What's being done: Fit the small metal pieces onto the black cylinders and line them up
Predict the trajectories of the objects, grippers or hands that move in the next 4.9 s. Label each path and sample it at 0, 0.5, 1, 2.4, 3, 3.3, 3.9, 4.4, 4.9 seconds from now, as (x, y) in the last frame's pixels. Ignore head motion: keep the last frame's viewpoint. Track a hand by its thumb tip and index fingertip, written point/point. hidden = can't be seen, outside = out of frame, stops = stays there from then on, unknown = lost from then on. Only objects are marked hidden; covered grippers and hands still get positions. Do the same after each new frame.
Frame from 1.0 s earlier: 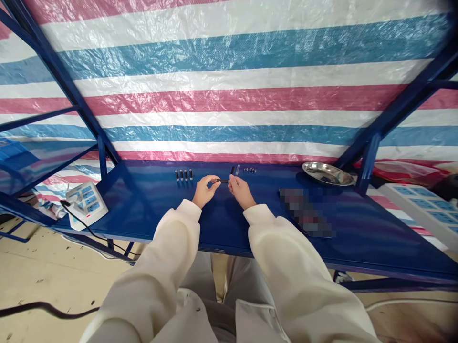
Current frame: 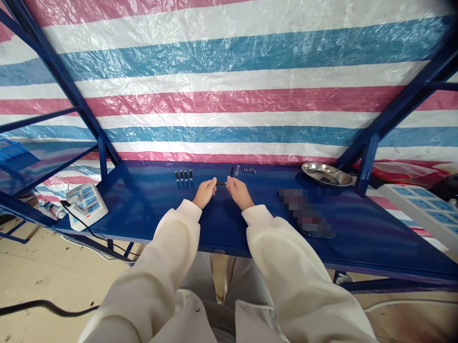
black cylinder: (219, 184) (220, 182) (218, 183) (216, 182) (217, 186) hidden hidden hidden (232, 173)
small metal piece: (225, 184) (226, 182) (224, 183) (220, 179) (222, 184) (228, 179) (238, 171) stops
left hand: (216, 177)/(213, 192) (220, 180)/(219, 183) (215, 176)/(213, 191) (216, 179)/(214, 189) (219, 184)/(214, 192) (221, 185)/(217, 192) stops
right hand: (227, 175)/(229, 189) (228, 175)/(229, 188) (226, 177)/(227, 187) (220, 185)/(219, 185) (219, 192)/(224, 194) (220, 191)/(225, 193) (234, 176)/(235, 177) stops

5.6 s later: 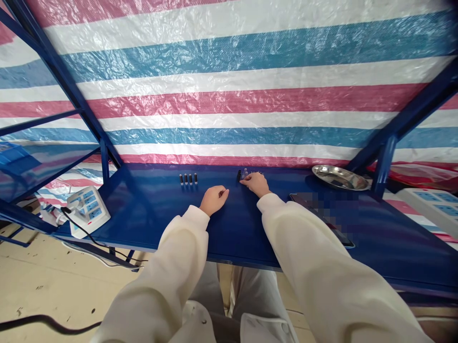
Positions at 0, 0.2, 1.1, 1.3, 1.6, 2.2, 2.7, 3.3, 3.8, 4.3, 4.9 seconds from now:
black cylinder: (195, 177) (195, 177) (195, 177) (195, 177) (195, 177) (195, 176) (195, 175) (209, 174) (220, 182) (220, 185) (224, 186)
small metal piece: (196, 183) (196, 183) (196, 183) (196, 183) (196, 183) (196, 183) (195, 181) (215, 177) (226, 182) (226, 186) (231, 187)
left hand: (228, 190)/(225, 199) (228, 190)/(225, 199) (227, 190)/(224, 199) (226, 189)/(223, 198) (226, 189)/(222, 197) (210, 170)/(208, 170) (193, 178)/(195, 176) (210, 174)/(210, 173) (217, 183)/(217, 183) (217, 186)/(218, 186) (221, 187)/(221, 185)
right hand: (241, 181)/(243, 182) (241, 181)/(244, 182) (236, 182)/(236, 186) (235, 185)/(234, 189) stops

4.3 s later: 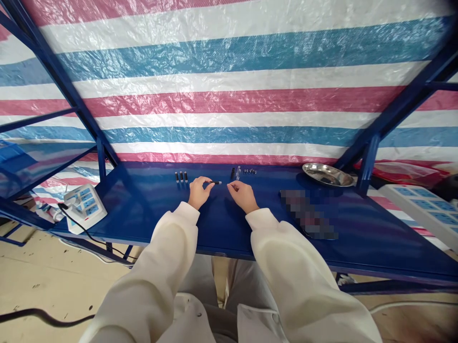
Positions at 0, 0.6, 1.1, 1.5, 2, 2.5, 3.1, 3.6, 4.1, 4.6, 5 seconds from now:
black cylinder: (215, 183) (218, 184) (219, 185) (218, 185) (217, 186) (215, 186) (214, 181) (211, 181) (231, 177) stops
small metal piece: (220, 183) (224, 184) (225, 185) (224, 185) (223, 186) (220, 187) (219, 188) (237, 178) stops
left hand: (212, 184)/(212, 183) (215, 184)/(215, 183) (216, 185)/(217, 188) (213, 180)/(216, 192) (214, 178)/(214, 195) (212, 177)/(208, 193) (219, 183)/(219, 182) (217, 183)/(215, 184) (233, 182)/(231, 181) stops
right hand: (229, 185)/(228, 190) (227, 182)/(226, 188) (225, 182)/(227, 190) (225, 183)/(226, 191) (226, 184)/(227, 191) (223, 188)/(223, 186) (221, 190)/(220, 190) (237, 182)/(238, 183) stops

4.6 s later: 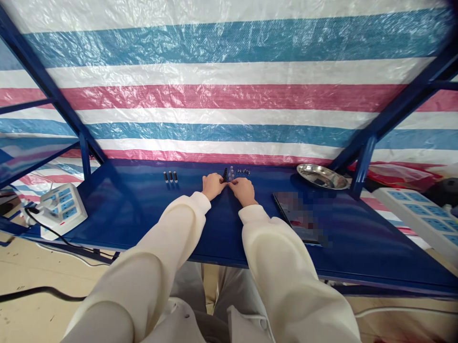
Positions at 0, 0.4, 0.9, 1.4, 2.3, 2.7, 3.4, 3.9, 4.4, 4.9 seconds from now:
black cylinder: (175, 175) (175, 175) (175, 175) (175, 175) hidden hidden (176, 175) (194, 174) (213, 182) (211, 186)
small metal piece: (176, 181) (176, 181) (176, 181) (176, 181) (176, 181) (176, 181) (176, 180) (200, 178) (218, 183) (217, 186)
left hand: (227, 183)/(223, 185) (228, 182)/(222, 184) (227, 183)/(222, 184) (216, 189)/(212, 190) (197, 180)/(199, 180) (177, 174)/(181, 168) (174, 176)/(177, 177) (195, 173)/(195, 173) (211, 181)/(212, 184) (208, 178)/(209, 192)
right hand: (229, 183)/(231, 184) (229, 184)/(230, 184) (229, 184)/(230, 184) (231, 184)/(232, 187) (217, 188)/(216, 190) (217, 189)/(216, 191) (216, 189)/(215, 191) (216, 186)/(216, 189) (220, 178)/(221, 190) (218, 181)/(218, 189)

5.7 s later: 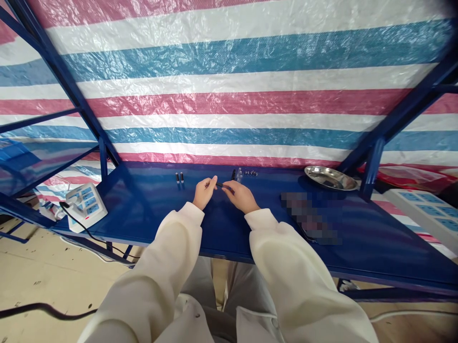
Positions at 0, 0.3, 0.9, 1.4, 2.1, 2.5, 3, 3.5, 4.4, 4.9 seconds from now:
black cylinder: (218, 184) (216, 180) (210, 178) (231, 183) stops
small metal piece: (222, 186) (223, 187) (222, 186) (239, 183) stops
black cylinder: (182, 176) (182, 176) (182, 176) (182, 176) (182, 176) (182, 176) (182, 176) (183, 176) (201, 180) (213, 183)
small metal piece: (182, 181) (182, 181) (182, 181) (182, 181) (182, 181) (182, 181) (182, 181) (182, 181) (205, 183) (220, 185)
left hand: (217, 177)/(215, 189) (223, 182)/(222, 184) (216, 178)/(214, 181) (233, 187)/(230, 190) (235, 188)/(230, 188) (205, 175)/(206, 170) (180, 176)/(180, 173) (182, 176)/(183, 176) (192, 179)/(195, 180) (214, 182)/(210, 181)
right hand: (223, 189)/(221, 186) (223, 189)/(220, 186) (228, 192)/(226, 191) (237, 188)/(238, 191) (237, 189)/(239, 190) (238, 188)/(242, 191) (226, 191)/(233, 200) (227, 191)/(232, 200) (226, 191)/(232, 199) (224, 188)/(222, 188)

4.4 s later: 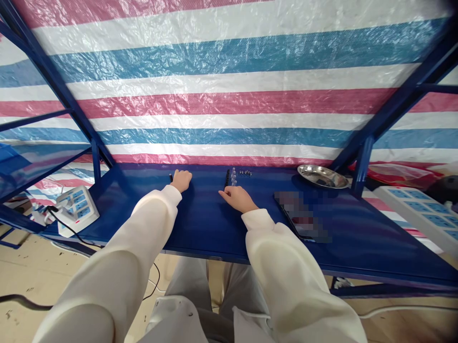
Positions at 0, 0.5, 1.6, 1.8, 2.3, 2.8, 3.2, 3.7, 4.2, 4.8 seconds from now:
black cylinder: (195, 181) (207, 184) (212, 187) (212, 188) (209, 188) (206, 184) (214, 189) (225, 189) stops
small metal piece: (198, 184) (213, 186) (218, 187) (217, 188) (214, 189) (214, 192) (234, 190) stops
left hand: (186, 180)/(190, 181) (208, 183)/(204, 182) (210, 185)/(207, 196) (208, 182)/(206, 196) (206, 180)/(204, 196) (212, 186)/(212, 186) (221, 192)/(218, 192) (229, 193)/(225, 193) stops
right hand: (220, 192)/(226, 200) (218, 189)/(216, 189) (220, 185)/(222, 194) (220, 186)/(222, 193) (216, 192)/(214, 188) (219, 198)/(219, 198) (233, 194)/(233, 194) stops

